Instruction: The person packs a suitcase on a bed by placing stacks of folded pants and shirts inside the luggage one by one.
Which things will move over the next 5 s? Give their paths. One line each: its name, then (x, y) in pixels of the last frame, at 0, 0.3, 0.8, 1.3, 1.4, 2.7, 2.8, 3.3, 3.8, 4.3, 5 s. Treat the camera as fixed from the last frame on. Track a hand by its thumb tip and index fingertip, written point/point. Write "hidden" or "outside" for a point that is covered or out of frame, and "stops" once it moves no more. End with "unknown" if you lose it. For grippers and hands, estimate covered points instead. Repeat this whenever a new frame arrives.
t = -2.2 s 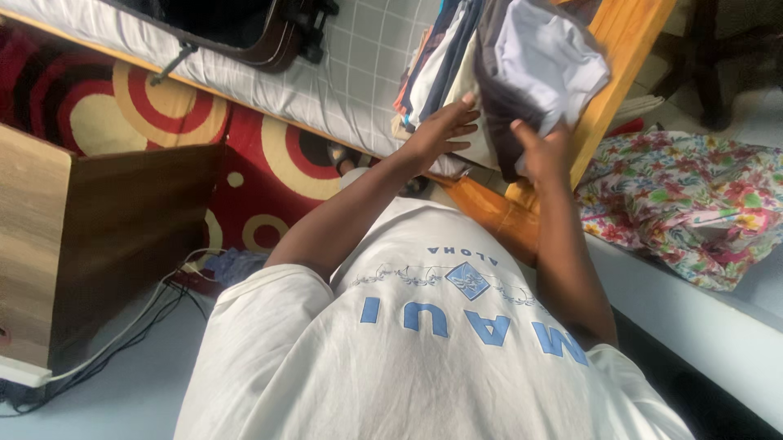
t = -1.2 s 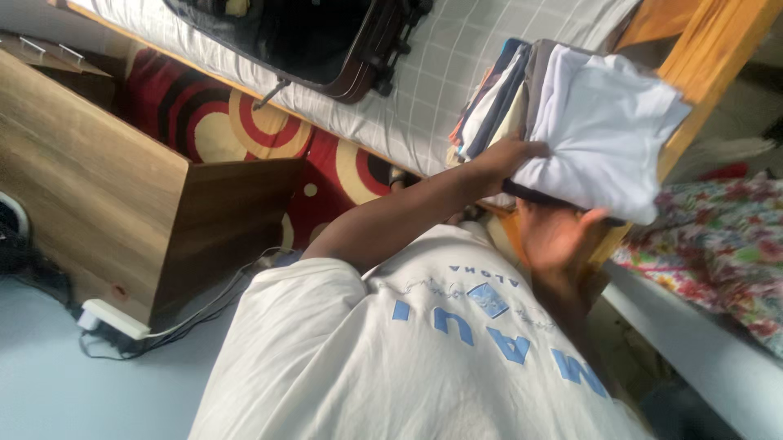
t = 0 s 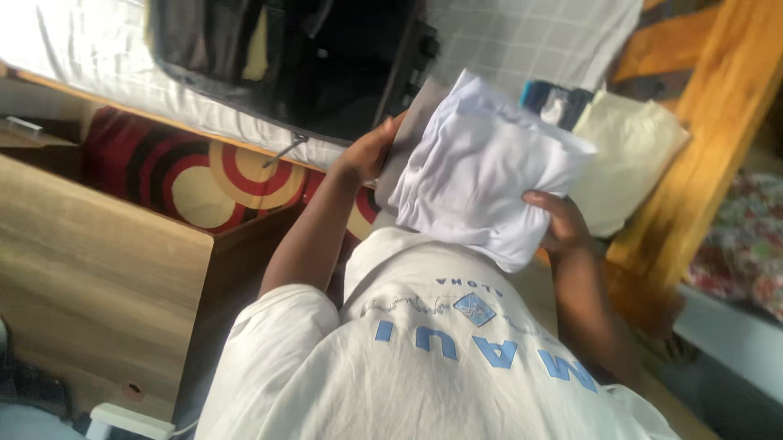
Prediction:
folded pale lavender and grey clothes: (483, 171) (402, 154) (318, 57) (346, 77) (345, 69) (322, 62) stops
folded cream and navy clothes: (624, 156) (624, 156) (624, 156) (624, 156) (624, 156) (624, 156) (624, 156) (611, 120) (617, 117) (621, 111) (618, 127)
left hand: (390, 115)/(423, 110) (353, 145)/(346, 117) (279, 52)/(265, 27) (317, 65)/(303, 43) (317, 62)/(300, 33) (480, 139)/(486, 138) (507, 151)/(516, 141) (546, 149)/(551, 149) (531, 124)/(536, 102) (603, 121)/(570, 114) (584, 130)/(573, 140)
right hand: (533, 199)/(516, 177) (436, 160)/(430, 158) (335, 63)/(345, 56) (356, 79)/(378, 83) (350, 73)/(385, 66) (538, 136)/(550, 123) (544, 153)/(569, 132) (568, 180)/(603, 159) (591, 168)/(625, 153) (571, 165)/(608, 144) (612, 208)/(574, 177)

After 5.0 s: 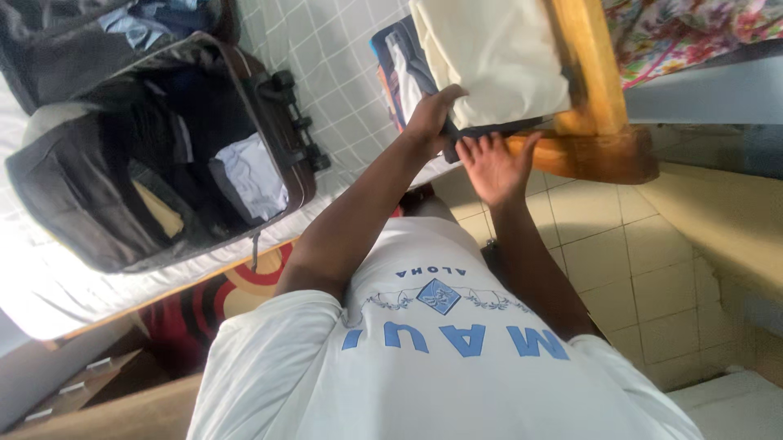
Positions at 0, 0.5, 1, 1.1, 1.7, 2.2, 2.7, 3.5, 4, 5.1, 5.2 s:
folded cream and navy clothes: (492, 61) (482, 79) (324, 183) (307, 205) (193, 142) (197, 93) (214, 94) (212, 128) stops
folded black garment: (453, 102) (453, 102) (453, 102) (453, 102) (453, 102) (453, 102) (453, 102) (453, 102) (453, 102) (440, 92) (446, 85)
left hand: (464, 90)/(470, 94) (426, 118)/(427, 96) (222, 184)/(266, 162) (207, 208)/(246, 185) (151, 152)/(137, 154) (176, 101)/(160, 97) (216, 140)/(220, 144) (252, 184)/(264, 177) (300, 162)/(312, 157) (406, 174)/(402, 163) (411, 177)/(410, 164)
right hand: (543, 133)/(490, 130) (516, 119)/(504, 102) (382, 180)/(370, 169) (348, 190)/(339, 181) (206, 127)/(208, 106) (208, 88)/(190, 45) (222, 104)/(227, 64) (223, 133)/(226, 103) (333, 165)/(323, 148) (451, 166)/(444, 133) (457, 147)/(456, 118)

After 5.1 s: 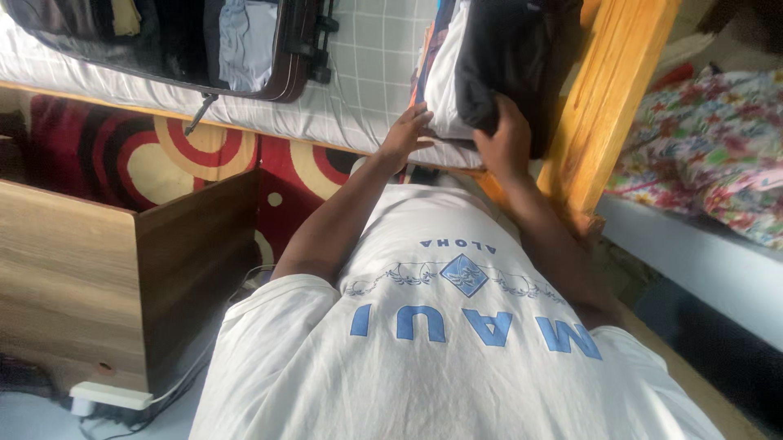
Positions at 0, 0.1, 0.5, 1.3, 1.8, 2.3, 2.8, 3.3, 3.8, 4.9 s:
folded black garment: (508, 59) (516, 56) (513, 54) (514, 54) (515, 63) (515, 68) (514, 69) (434, 65) (275, 75) (254, 59)
left hand: (429, 114)/(427, 106) (431, 119)/(434, 111) (433, 118)/(434, 117) (454, 116)/(454, 103) (432, 115)/(432, 126) (481, 89)/(496, 106) (472, 97)/(480, 96) (277, 52)/(345, 50) (173, 66)/(206, 53) (214, 53)/(206, 39)
right hand: (478, 126)/(493, 92) (496, 111)/(511, 86) (503, 111)/(512, 89) (480, 119)/(500, 84) (497, 112)/(513, 88) (480, 138)/(497, 101) (541, 128)/(504, 107) (474, 123)/(463, 83) (319, 86)/(301, 63) (252, 102)/(271, 89)

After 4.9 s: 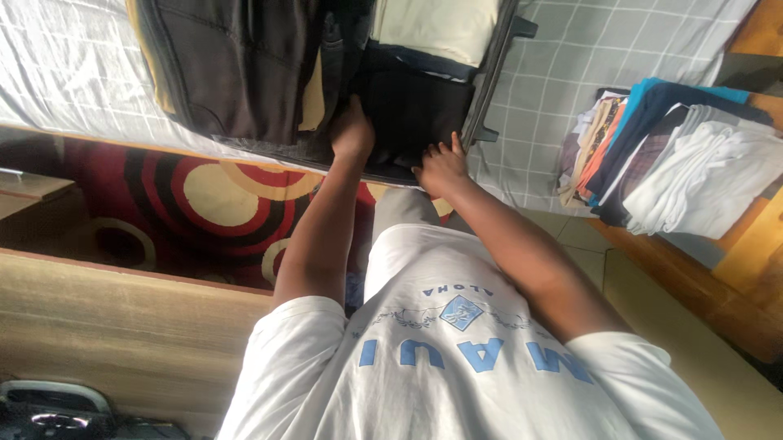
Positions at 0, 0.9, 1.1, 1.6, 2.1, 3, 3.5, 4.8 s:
folded black garment: (410, 120) (335, 104) stops
folded white clothes: (707, 177) (707, 177) (748, 185) (741, 174) (717, 163) (719, 165) (713, 167) (736, 197)
left hand: (364, 114)/(354, 98) (567, 191)/(576, 175) (631, 212)/(634, 180) (678, 221)/(681, 191) (634, 194)/(634, 178) (674, 196)/(662, 158) (656, 208)/(659, 201) (674, 222)/(677, 205)
right hand: (415, 169)/(427, 150) (656, 202)/(660, 200) (649, 224)/(711, 191) (678, 204)/(702, 180) (689, 196)/(691, 171) (723, 186)/(702, 164) (720, 183)/(699, 167) (735, 242)/(722, 217)

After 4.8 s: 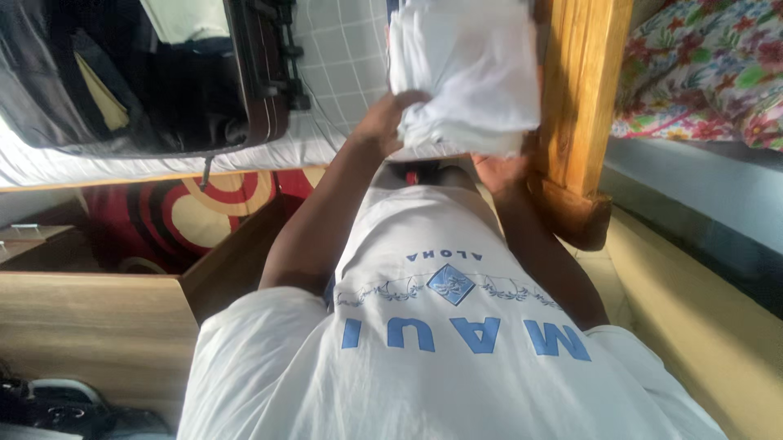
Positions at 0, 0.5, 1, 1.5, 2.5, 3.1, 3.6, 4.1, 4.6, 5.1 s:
folded white clothes: (467, 73) (384, 130) (197, 123) (218, 96) (213, 93) (203, 110) stops
folded grey and white striped garment: (323, 87) (323, 87) (323, 87) (323, 87) (323, 87) (323, 87) (386, 58) (434, 58) (438, 52) (468, 64)
left hand: (419, 116)/(430, 100) (350, 172)/(353, 148) (180, 155)/(169, 134) (206, 120)/(194, 110) (206, 121)/(174, 72) (238, 123)/(232, 98) (396, 120)/(394, 101) (395, 112)/(382, 92) (434, 74)/(430, 77) (448, 97)/(445, 71)
right hand: (536, 130)/(508, 107) (424, 136)/(422, 108) (232, 129)/(239, 110) (234, 100)/(249, 83) (235, 169)/(248, 137) (339, 104)/(340, 89) (413, 127)/(414, 86) (476, 93)/(478, 77) (448, 109)/(451, 87) (489, 149)/(472, 162)

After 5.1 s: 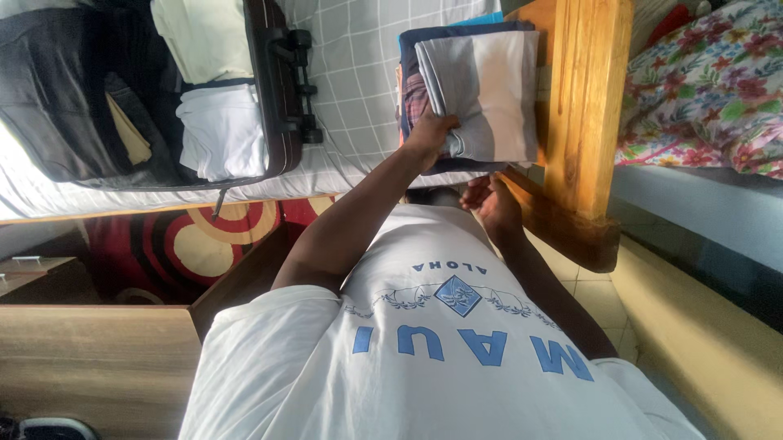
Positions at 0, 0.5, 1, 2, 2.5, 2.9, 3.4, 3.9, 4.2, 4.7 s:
folded grey and white striped garment: (480, 95) (418, 140) (251, 103) (242, 28) (235, 45) stops
folded purple plaid clothes: (416, 100) (416, 100) (416, 100) (416, 100) (416, 100) (416, 100) (502, 131) (519, 120) (511, 120) (493, 170)
left hand: (456, 123)/(453, 100) (367, 174)/(374, 146) (216, 136)/(203, 117) (218, 17)/outside (241, 66)/(232, 37) (294, 130)/(289, 103) (460, 147)/(446, 118) (486, 137)/(467, 126) (485, 133)/(465, 115) (441, 165)/(449, 159)
right hand: (496, 173)/(479, 185) (459, 133)/(450, 113) (260, 84)/(263, 63) (235, 13)/outside (228, 86)/(215, 63) (390, 144)/(394, 129) (459, 162)/(472, 138) (497, 163)/(501, 143) (508, 181)/(512, 162) (558, 162)/(521, 150)

